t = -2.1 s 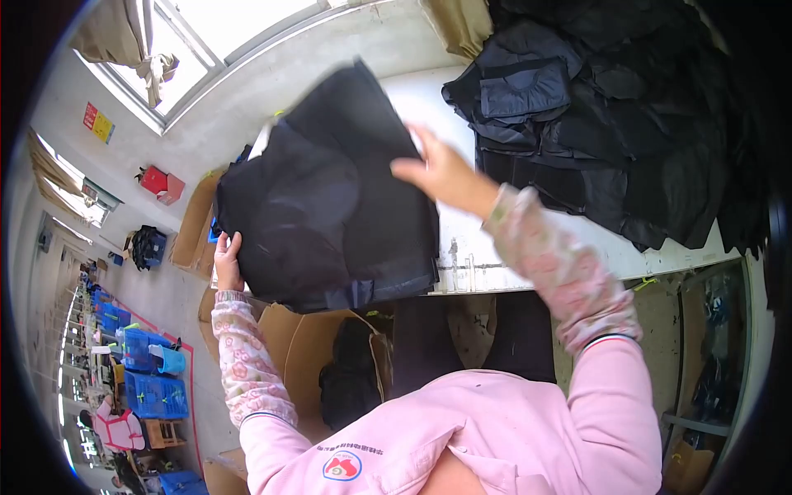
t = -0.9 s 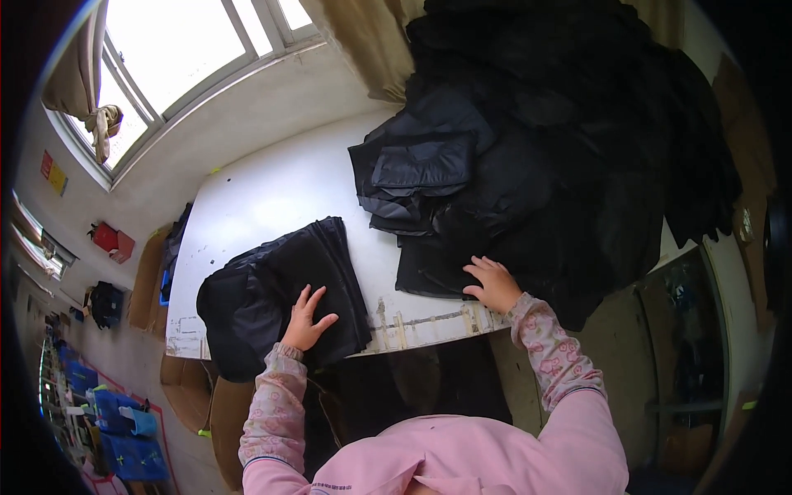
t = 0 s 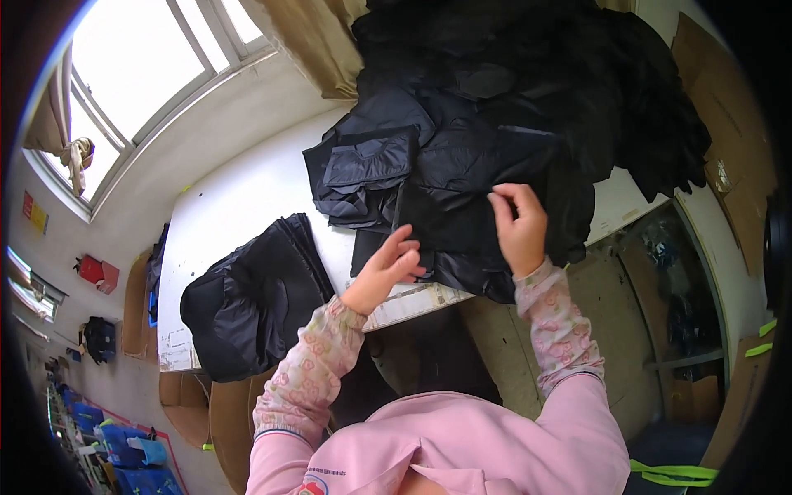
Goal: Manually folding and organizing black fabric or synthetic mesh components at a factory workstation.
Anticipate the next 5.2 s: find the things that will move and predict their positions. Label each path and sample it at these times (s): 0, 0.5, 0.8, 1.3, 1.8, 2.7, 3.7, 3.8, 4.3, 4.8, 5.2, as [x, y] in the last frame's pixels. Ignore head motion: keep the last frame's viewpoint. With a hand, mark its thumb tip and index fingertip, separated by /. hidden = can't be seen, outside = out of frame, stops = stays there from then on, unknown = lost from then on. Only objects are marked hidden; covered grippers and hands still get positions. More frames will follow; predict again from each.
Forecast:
black fabric cover with mesh panels: [458, 217] [381, 246] [364, 233] [332, 263] [384, 291] [380, 294] [380, 264] [377, 238] [350, 229] [347, 310] [359, 227]
left hand: [411, 249]/[412, 230] [329, 250]/[334, 233] [327, 248]/[291, 202] [313, 270]/[309, 223] [344, 350]/[369, 319] [285, 267]/[308, 259] [307, 291]/[306, 275] [360, 344]/[352, 305] [359, 283]/[386, 270] [225, 311]/[258, 290] [268, 285]/[244, 245]
right hand: [497, 197]/[500, 193] [432, 203]/[442, 138] [387, 244]/[383, 219] [331, 302]/[325, 277] [402, 203]/[388, 186] [378, 262]/[365, 242] [388, 184]/[386, 179] [382, 146]/[379, 148] [348, 146]/[334, 146] [428, 214]/[434, 208] [437, 150]/[433, 136]

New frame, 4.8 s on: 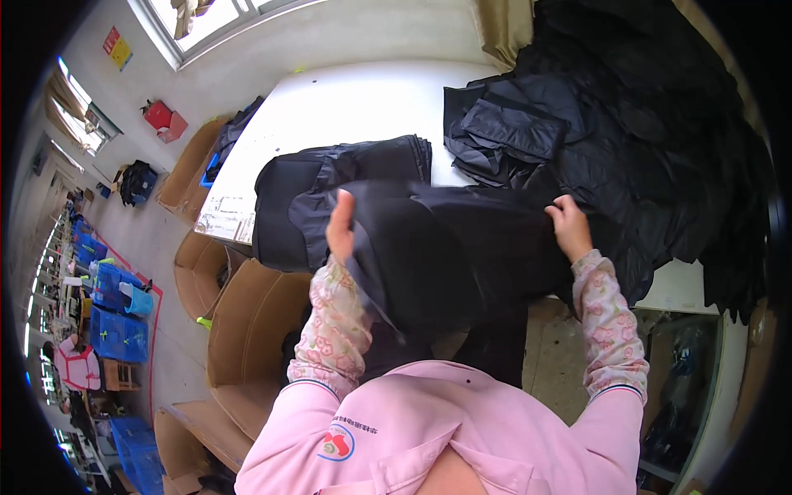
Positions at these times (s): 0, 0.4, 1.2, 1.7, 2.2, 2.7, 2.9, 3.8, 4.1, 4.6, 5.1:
black fabric cover with mesh panels: [452, 254] [524, 185] [527, 182] [577, 196] [347, 85] [346, 195] [339, 195] stops
black fabric cover with mesh panels: [573, 223] [573, 223] [573, 223] [573, 223] [573, 223] [573, 223] [571, 227] [557, 195] [496, 238] [511, 236] [515, 257]
left hand: [339, 197]/[393, 192] [410, 192]/[402, 141] [525, 124]/[504, 90] [418, 131]/[414, 157] [334, 198]/[359, 194] [267, 217]/[255, 217] [253, 211]/[238, 212] [480, 201]/[489, 197] [458, 197]/[482, 192] [529, 283]/[511, 161] [516, 226]/[526, 193]
right hand: [551, 205]/[557, 202] [617, 162]/[619, 148] [599, 151]/[605, 122] [575, 98]/[555, 94] outside [412, 226]/[425, 211] [516, 203]/[527, 186] [540, 250]/[539, 242] [545, 228]/[540, 174] [555, 205]/[561, 179] [554, 234]/[541, 207]

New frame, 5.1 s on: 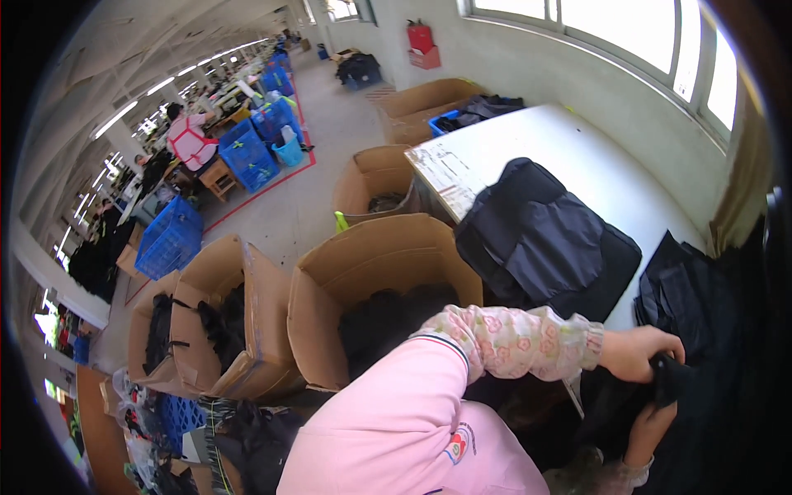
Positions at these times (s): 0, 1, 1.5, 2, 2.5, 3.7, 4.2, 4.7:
black fabric cover with mesh panels: [637, 396] [630, 366] [634, 362] [630, 377] [642, 398] [670, 349] [603, 369] [695, 373]
left hand: [653, 376]/[674, 359] [631, 326]/[642, 335] [649, 315]/[659, 335] [649, 310]/[656, 310] [640, 296]/[636, 298] [630, 362]/[639, 368] [597, 293]/[633, 314] [610, 286]/[612, 293]
right hand: [656, 399]/[664, 374] [662, 391]/[667, 379] [649, 369]/[679, 349] [667, 393]/[681, 378] [691, 393]/[696, 390] [741, 360]/[729, 344] [669, 388]/[668, 394] unknown

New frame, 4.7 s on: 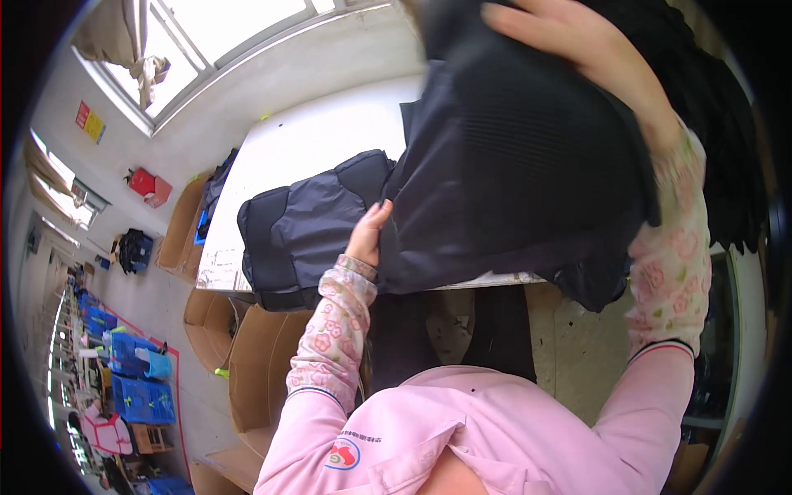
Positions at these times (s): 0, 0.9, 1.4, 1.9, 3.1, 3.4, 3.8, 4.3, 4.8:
stack of black fabric covers: [316, 235] [316, 235] [316, 235] [302, 253] [278, 364] [326, 375] hidden hidden hidden
black fabric cover with mesh panels: [514, 167] [319, 134] [320, 236] [324, 251] [297, 366] [336, 377] hidden hidden hidden
black fabric cover with mesh panels: [472, 128] [472, 128] [472, 128] [472, 128] [472, 128] [472, 128] [484, 133] [399, 206] [390, 245]
left hand: [387, 203]/[396, 203] [284, 228]/[300, 223] [246, 250]/[224, 246] [324, 288]/[349, 284] [307, 393]/[305, 391] [342, 380]/[337, 393] [285, 341]/[279, 338] [380, 236]/[362, 215] [427, 282]/[424, 264]
right hand: [494, 34]/[467, 25] [258, 20]/[254, 11] [387, 221]/[400, 200] [350, 195]/[349, 157] [317, 353]/[302, 324] [341, 324]/[332, 315] [505, 153]/[520, 126] [417, 263]/[407, 259] [425, 309]/[421, 312]

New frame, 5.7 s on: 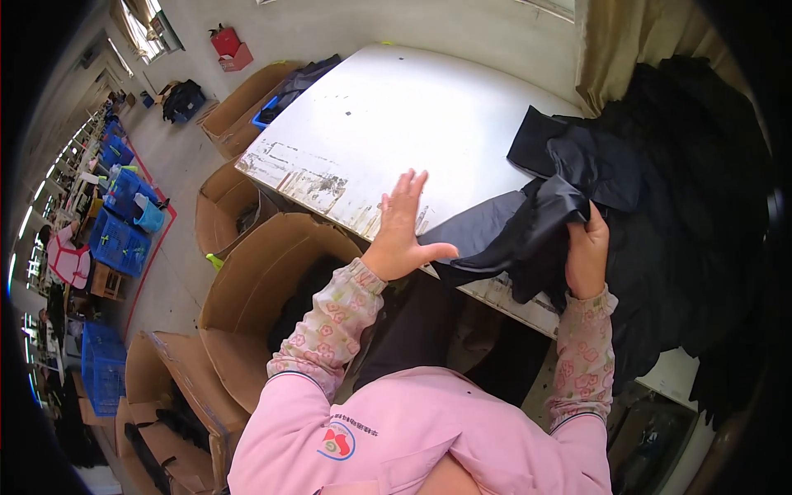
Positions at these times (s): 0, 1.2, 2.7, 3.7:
black fabric cover with mesh panels: [520, 235] [497, 257] [481, 223] [502, 220]
left hand: [454, 255]/[423, 179] [453, 243]/[478, 224] [477, 251]/[508, 261] [514, 178]/[486, 144]
right hand: [568, 211]/[563, 200] [588, 223]/[591, 210] [548, 209]/[551, 205] [612, 248]/[615, 245]

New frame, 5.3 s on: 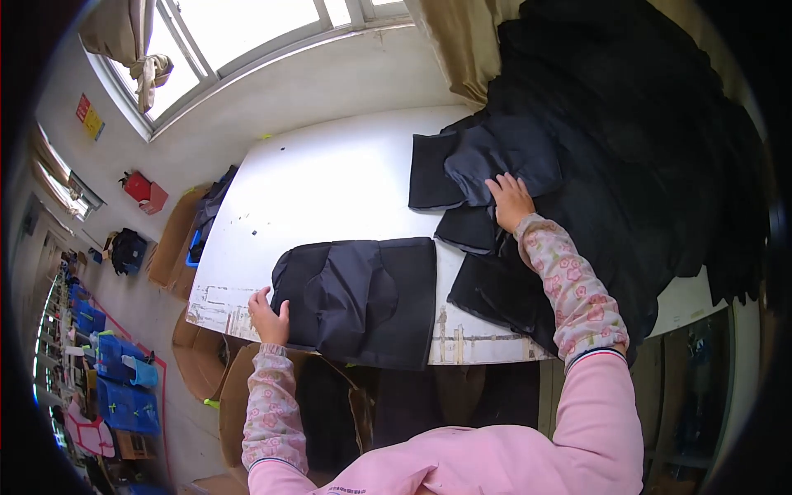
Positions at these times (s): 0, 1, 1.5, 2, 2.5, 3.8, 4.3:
black fabric cover with mesh panels: [485, 165] [565, 250] [490, 301] [499, 338] [512, 375] [512, 365] [527, 258]
left hand: [290, 303]/[274, 289] [498, 287]/[507, 266] [473, 305]/[477, 286] [465, 341]/[444, 279] [469, 360]/[490, 352] [415, 298]/[404, 302] [472, 355]/[479, 325]
right hand: [499, 200]/[493, 185] [598, 84]/[586, 74] [484, 343]/[483, 315] [538, 338]/[518, 325] [604, 270]/[610, 257] [553, 328]/[557, 315] [645, 231]/[621, 208]

